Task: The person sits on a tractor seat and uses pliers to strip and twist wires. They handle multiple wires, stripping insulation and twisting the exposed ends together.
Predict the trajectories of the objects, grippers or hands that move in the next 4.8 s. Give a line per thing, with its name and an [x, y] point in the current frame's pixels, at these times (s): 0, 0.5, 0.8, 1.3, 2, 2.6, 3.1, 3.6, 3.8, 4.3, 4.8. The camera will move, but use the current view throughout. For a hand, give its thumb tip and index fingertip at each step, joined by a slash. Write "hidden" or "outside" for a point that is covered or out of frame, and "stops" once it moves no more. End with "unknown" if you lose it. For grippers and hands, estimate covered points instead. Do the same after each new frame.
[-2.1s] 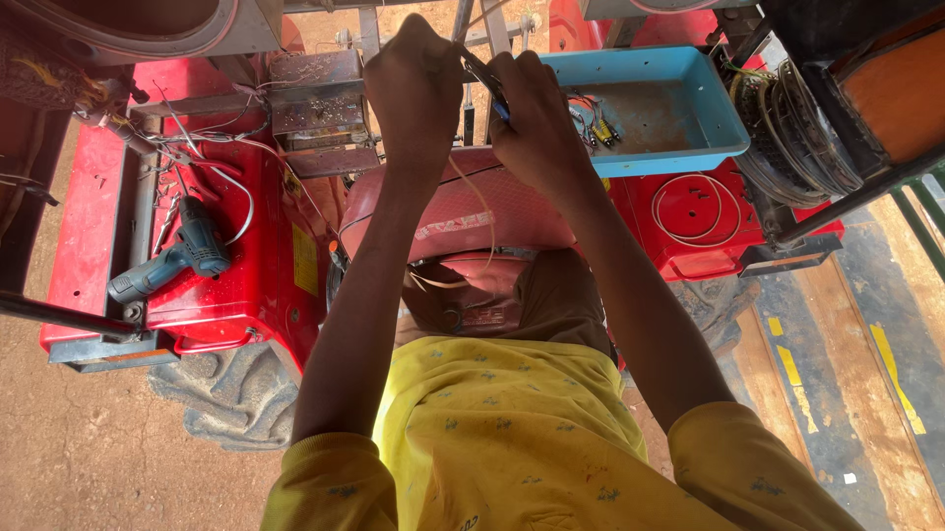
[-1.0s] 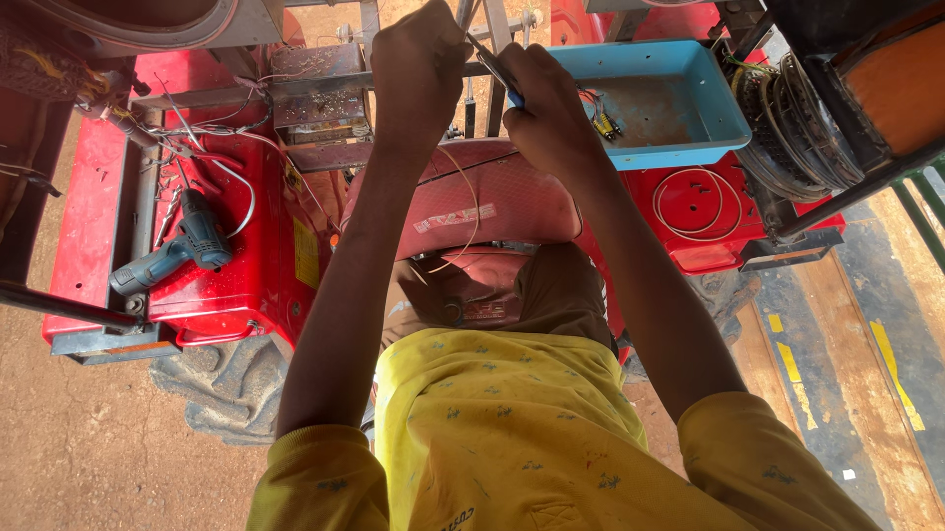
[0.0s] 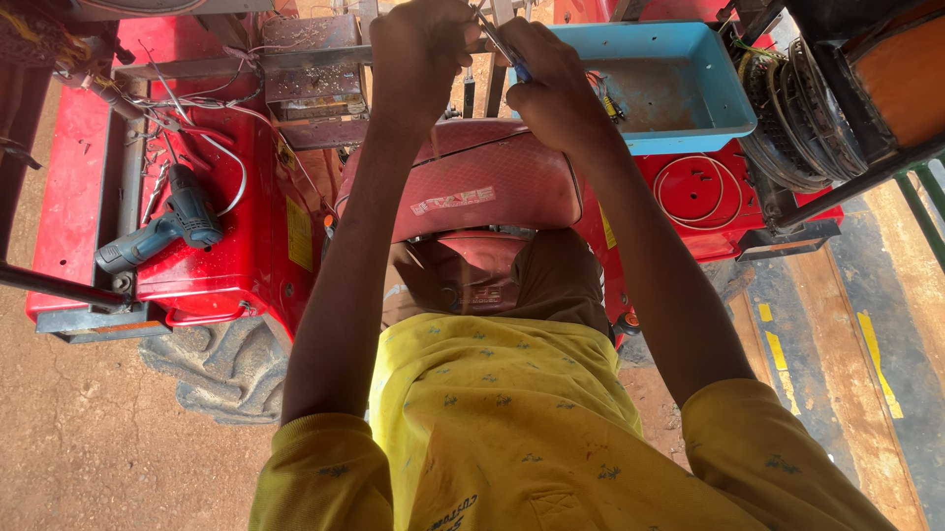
blue-handled pliers: [506, 52] [506, 51] [508, 70] [477, 113] [485, 79] [480, 134] [478, 132] [515, 158] [530, 328] [490, 182] [488, 181]
thin white wire: [436, 148] [439, 174] [433, 197] [422, 188] [453, 157] [431, 176] [434, 166] [430, 180] [434, 177] [431, 180] [461, 167]
left hand: [463, 16]/[475, 15] [498, 29]/[451, 43] [502, 39]/[443, 63] [469, 60]/[434, 70] [413, 57]/[419, 92] [404, 114]/[421, 123] [421, 134]/[431, 118] [447, 127]/[442, 125] [441, 130]/[447, 120] [441, 161]/[428, 137] [447, 167]/[437, 130]
right hand: [518, 90]/[497, 37] [502, 84]/[495, 67] [501, 92]/[501, 72] [463, 113]/[469, 76] [468, 96]/[478, 63] [468, 142]/[474, 114] [467, 162]/[483, 120] [523, 177]/[520, 144] [553, 312]/[525, 313] [482, 205]/[488, 185] [491, 196]/[475, 170]

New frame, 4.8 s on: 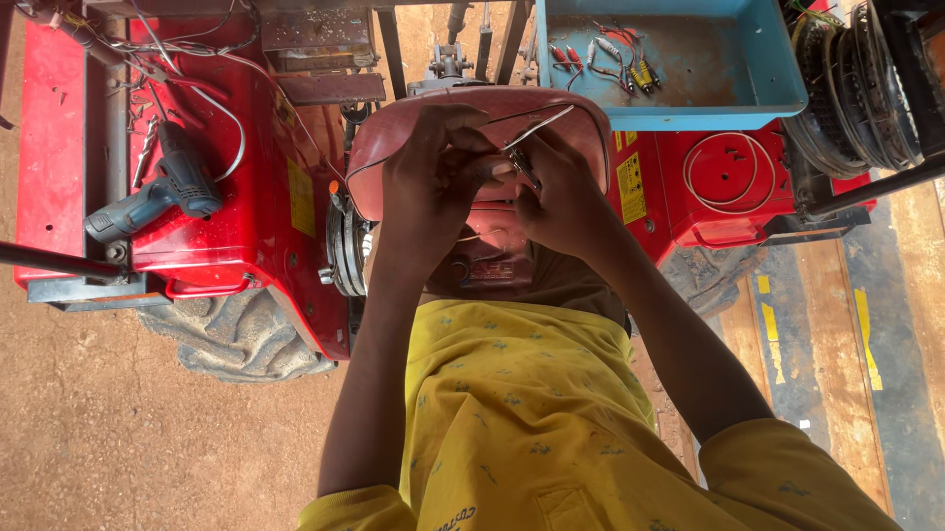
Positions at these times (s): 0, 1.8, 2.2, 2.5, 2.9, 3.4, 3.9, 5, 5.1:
blue-handled pliers: [526, 171] [695, 77] [488, 83] [485, 113] [488, 111] [481, 121] stops
thin white wire: [499, 156] [456, 233] [437, 179] [441, 169] [458, 167] [461, 172] [453, 200] [494, 178] [491, 186]
left hand: [484, 158]/[477, 117] [478, 222]/[449, 238] [430, 189]/[436, 191] [436, 176]/[443, 175] [453, 173]/[464, 172] [448, 178]/[469, 187] [445, 191]/[452, 196] [479, 179]/[485, 163] [491, 187]/[488, 165]
right hand: [527, 188]/[512, 158] [685, 56]/[715, 21] [501, 87]/[484, 47] [475, 127]/[476, 79] [500, 118]/[520, 67] [490, 140]/[483, 113] [500, 175]/[499, 172] [498, 184]/[500, 181] [495, 198]/[499, 191]

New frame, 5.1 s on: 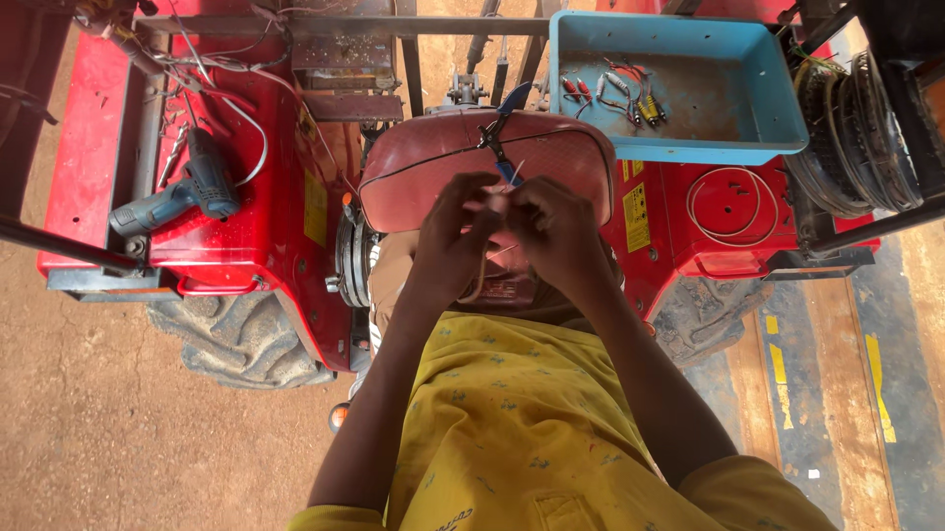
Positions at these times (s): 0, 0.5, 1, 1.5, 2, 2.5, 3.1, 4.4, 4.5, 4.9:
thin white wire: [499, 199] [480, 209] [473, 212] [472, 211] [450, 214] [485, 182] [481, 192] [496, 143] [506, 158] [498, 222]
red RCA plugs with wires: [576, 90] [576, 90] [576, 90] [576, 90] [576, 90] [576, 90] [619, 77] [648, 146] [647, 163] [695, 137]
left hand: [499, 200]/[498, 180] [481, 200]/[486, 193] [468, 181]/[470, 183] [436, 195]/[439, 201] [433, 180]/[449, 188] [486, 185]/[494, 184] [480, 193]/[490, 191] [544, 145]/[541, 153] [548, 160]/[548, 165] [523, 234]/[527, 244]
right hand: [502, 211]/[507, 205] [492, 225]/[492, 218] [521, 220]/[533, 201] [534, 225]/[539, 220] [472, 283]/[467, 276] [582, 166]/[579, 163] [617, 104]/[616, 115] [613, 166]/[613, 150] [618, 181]/[617, 170] [677, 140]/[677, 144]

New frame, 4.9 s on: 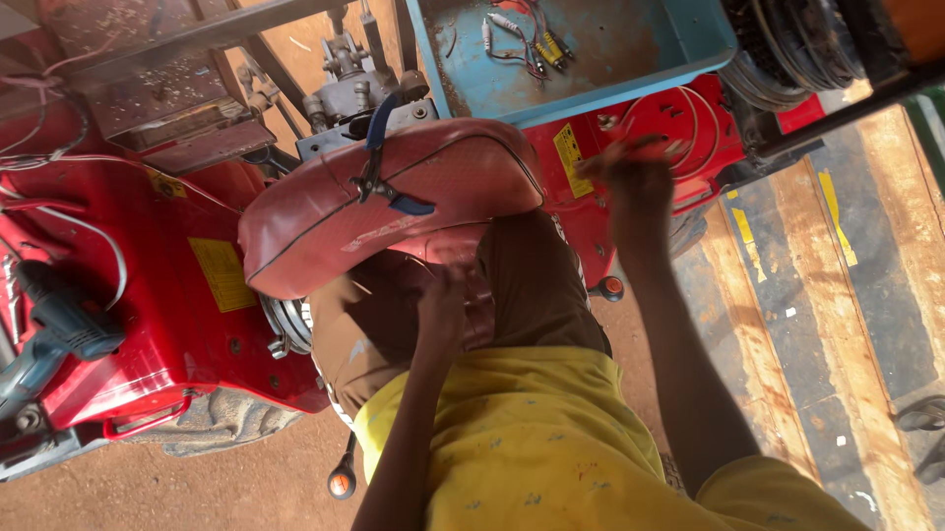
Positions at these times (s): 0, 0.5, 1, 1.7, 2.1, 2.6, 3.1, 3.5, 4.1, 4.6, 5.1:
thin white wire: [424, 267] [442, 288] stops
red RCA plugs with wires: [628, 156] [501, 43] [458, 67] [468, 150] [425, 248] [429, 221] [406, 212] [367, 239] [358, 278] [342, 294] [384, 356]
white RCA plugs with wires: [499, 30] [499, 30] [446, 43] [359, 212] [343, 352] [330, 298] [378, 295] [340, 317] [298, 356] [275, 362] [246, 421]
left hand: [457, 276]/[465, 279] [526, 265]/[493, 239] [509, 232]/[496, 232] [414, 204]/[388, 149] [396, 226]/[390, 188] [381, 224]/[375, 204] [417, 221]/[408, 214] [389, 207]/[393, 221] [333, 235]/[337, 226] [297, 244]/[315, 250] [277, 282]/[275, 288]
right hand: [604, 151]/[606, 152] [510, 48]/[517, 39] [468, 82]/[483, 72] [458, 180]/[446, 170] [419, 271]/[398, 242] [421, 227]/[413, 222] [418, 241]/[435, 234] [401, 277]/[416, 250] [423, 280]/[414, 278] [406, 332]/[398, 310] [434, 340]/[426, 313]

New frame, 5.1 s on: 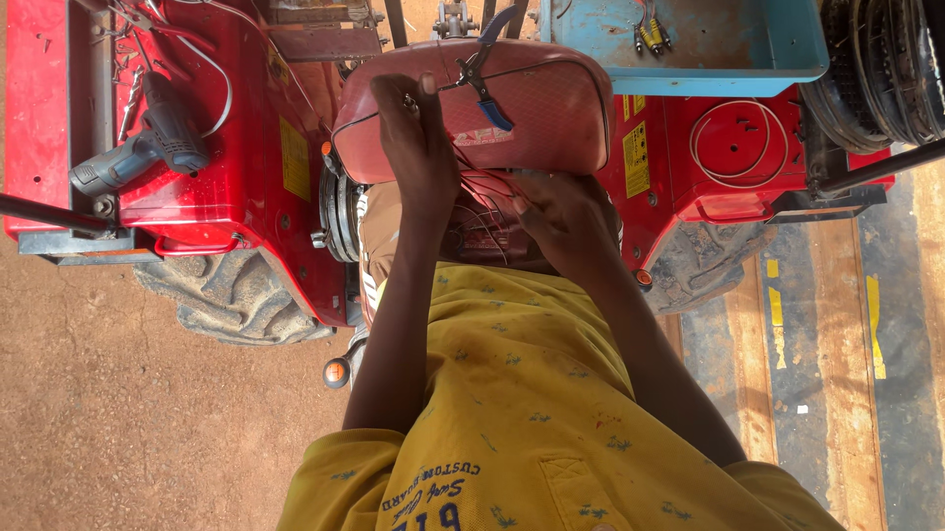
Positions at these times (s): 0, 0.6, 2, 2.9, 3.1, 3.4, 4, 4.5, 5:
red RCA plugs with wires: [480, 180] [491, 235] stops
white RCA plugs with wires: [411, 103] [466, 127] [501, 112] [522, 101] [519, 91] [518, 70] [457, 180] [448, 205] [462, 205]
left hand: [425, 81]/[416, 94] [490, 112]/[479, 122] [460, 69]/[487, 77] [498, 118]/[521, 133] [495, 164]/[511, 167] [486, 172]/[495, 162] [449, 86]/[446, 85] [475, 91]/[483, 88] [461, 85]/[470, 88]
right hand: [517, 198]/[514, 179] [516, 179]/[516, 189] [494, 136]/[481, 103] [532, 82]/[531, 66] [529, 73]/[529, 55] [530, 55]/[529, 42] [483, 183]/[479, 186] [484, 71]/[481, 56] [477, 62]/[480, 55]

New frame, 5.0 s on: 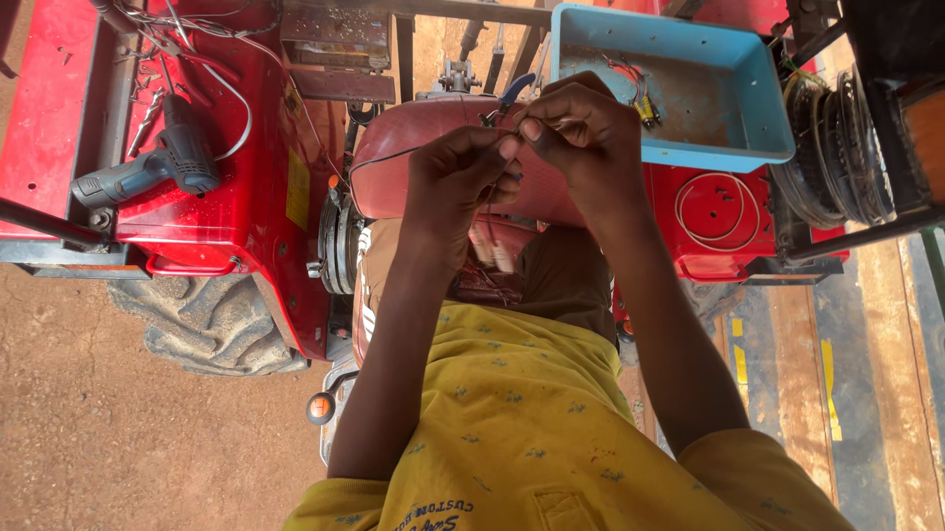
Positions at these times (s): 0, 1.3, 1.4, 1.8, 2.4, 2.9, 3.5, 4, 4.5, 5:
blue-handled pliers: [502, 106] [502, 106] [502, 106] [523, 110] [557, 54] [516, 64] [494, 124] [531, 104] [543, 123] [529, 134]
white RCA plugs with wires: [495, 251] [480, 228] [471, 240] [461, 219] [460, 200] [451, 175] [440, 214] hidden hidden hidden
left hand: [507, 142]/[512, 145] [486, 143]/[485, 142] [487, 156]/[488, 147] [476, 154]/[481, 148] [471, 136]/[461, 143] [459, 118]/[463, 113] [465, 124]/[466, 123] [506, 118]/[469, 146] [486, 113]/[491, 130] [502, 126]/[499, 130]
right hand: [523, 124]/[527, 118] [528, 134]/[529, 131] [540, 124]/[522, 139] [522, 128]/[529, 91] [575, 78]/[579, 22] [510, 81]/[507, 71] [521, 150]/[501, 124] [543, 127]/[531, 114] [552, 151]/[539, 119] [549, 160]/[530, 132]

